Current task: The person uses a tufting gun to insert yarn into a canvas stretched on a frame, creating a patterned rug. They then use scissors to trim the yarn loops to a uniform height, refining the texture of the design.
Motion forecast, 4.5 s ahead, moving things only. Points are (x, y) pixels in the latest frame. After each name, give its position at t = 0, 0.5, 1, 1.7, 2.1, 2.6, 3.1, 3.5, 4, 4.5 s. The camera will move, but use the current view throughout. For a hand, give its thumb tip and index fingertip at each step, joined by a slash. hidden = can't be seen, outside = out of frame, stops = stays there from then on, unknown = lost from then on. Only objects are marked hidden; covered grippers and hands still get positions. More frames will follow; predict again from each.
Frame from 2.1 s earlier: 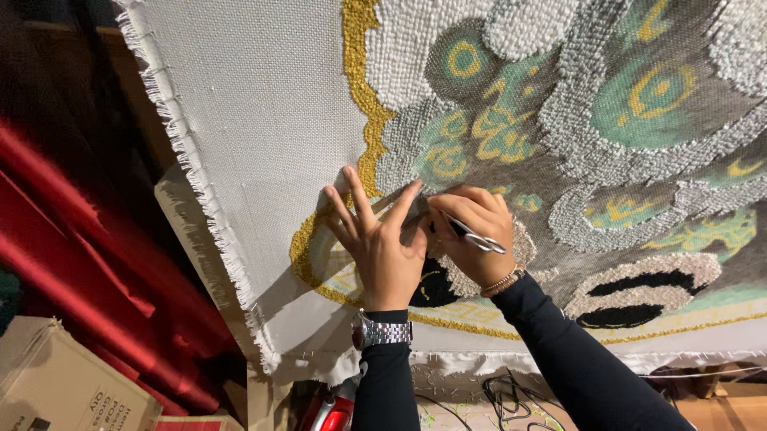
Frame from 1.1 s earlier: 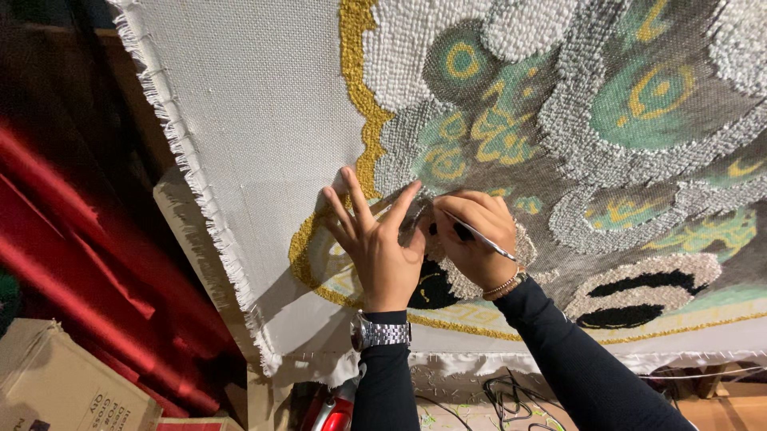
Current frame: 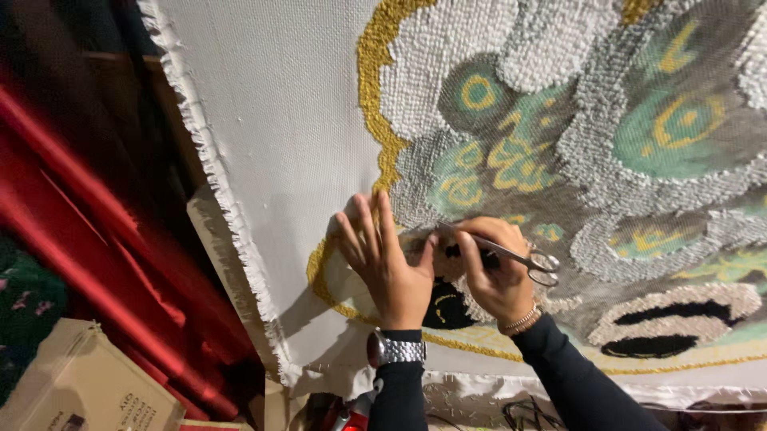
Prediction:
small metal scissors: (506, 253) (553, 233) (550, 229) (465, 218) (467, 217) (463, 221) (459, 218) (461, 219) (459, 223) (447, 223)
left hand: (436, 232)/(380, 194) (458, 212)/(398, 173) (438, 212)/(379, 178) (422, 191)/(378, 149) (421, 190)/(378, 148) (415, 191)/(386, 152) (411, 190)/(384, 150) (410, 190)/(393, 154) (413, 192)/(393, 155) (394, 206)/(395, 154)
right hand: (462, 236)/(465, 227) (526, 230)/(512, 224) (515, 225)/(515, 216) (433, 206)/(433, 190) (433, 199)/(433, 188) (427, 200)/(428, 190) (426, 199)/(427, 190) (431, 200)/(430, 189) (430, 205)/(430, 198) (419, 205)/(416, 193)

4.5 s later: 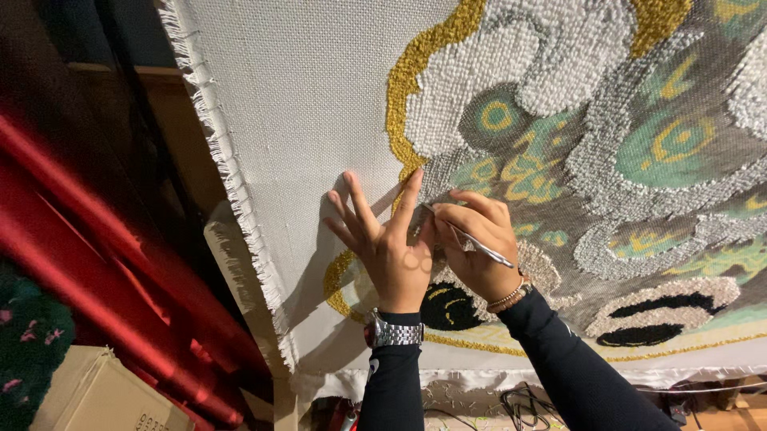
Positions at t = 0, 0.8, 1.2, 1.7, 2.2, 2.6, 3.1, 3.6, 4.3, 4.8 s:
small metal scissors: (471, 239) (479, 244) (547, 220) (553, 197) (558, 195) (599, 215) (601, 207) outside outside outside
left hand: (415, 222)/(418, 175) (431, 212)/(417, 175) (436, 217)/(391, 185) (391, 219)/(380, 186) (392, 219)/(378, 185) (393, 216)/(379, 183) (493, 256)/(462, 212) (565, 173)/(519, 112) (743, 48)/outside (686, 33)/outside
right hand: (442, 222)/(441, 213) (449, 226)/(448, 217) (520, 216)/(522, 207) (538, 194)/(534, 189) (550, 192)/(543, 188) (588, 212)/(580, 208) (588, 205)/(574, 203) outside/(733, 101) outside outside

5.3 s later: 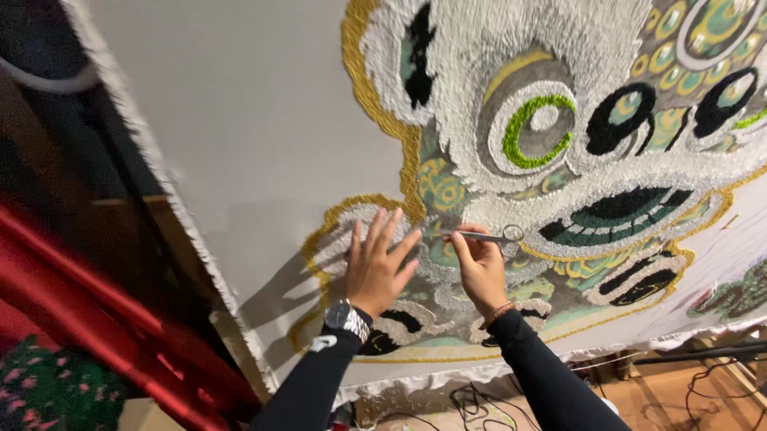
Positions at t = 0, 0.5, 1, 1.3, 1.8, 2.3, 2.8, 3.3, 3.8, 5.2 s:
small metal scissors: (483, 236) (477, 245) (464, 243) stops
left hand: (416, 264)/(418, 233) (430, 240)/(429, 211) (427, 232)/(429, 211) (426, 236)/(429, 212) (427, 240)/(429, 212) (425, 231)/(430, 212) stops
right hand: (456, 237)/(455, 232) (455, 241)/(456, 229) (445, 236)/(445, 227) stops

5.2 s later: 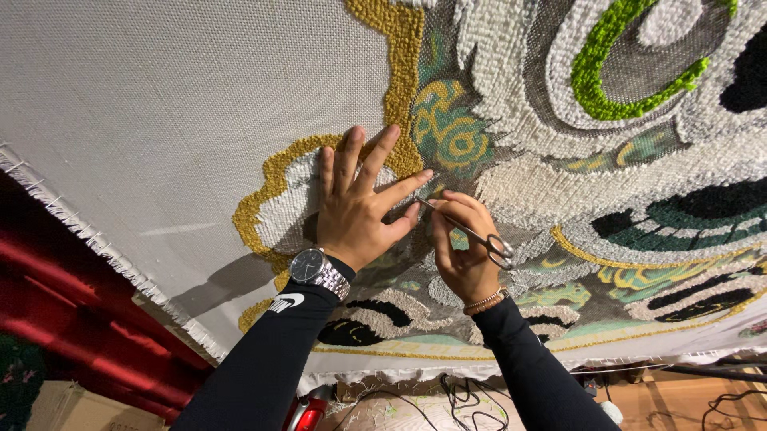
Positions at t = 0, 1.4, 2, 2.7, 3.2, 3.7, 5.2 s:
left hand: (417, 208)/(426, 178) (416, 209)/(425, 178) (416, 210)/(425, 178) (418, 210)/(425, 178) (418, 214)/(426, 178) (418, 216)/(426, 179) (420, 226)/(426, 178)

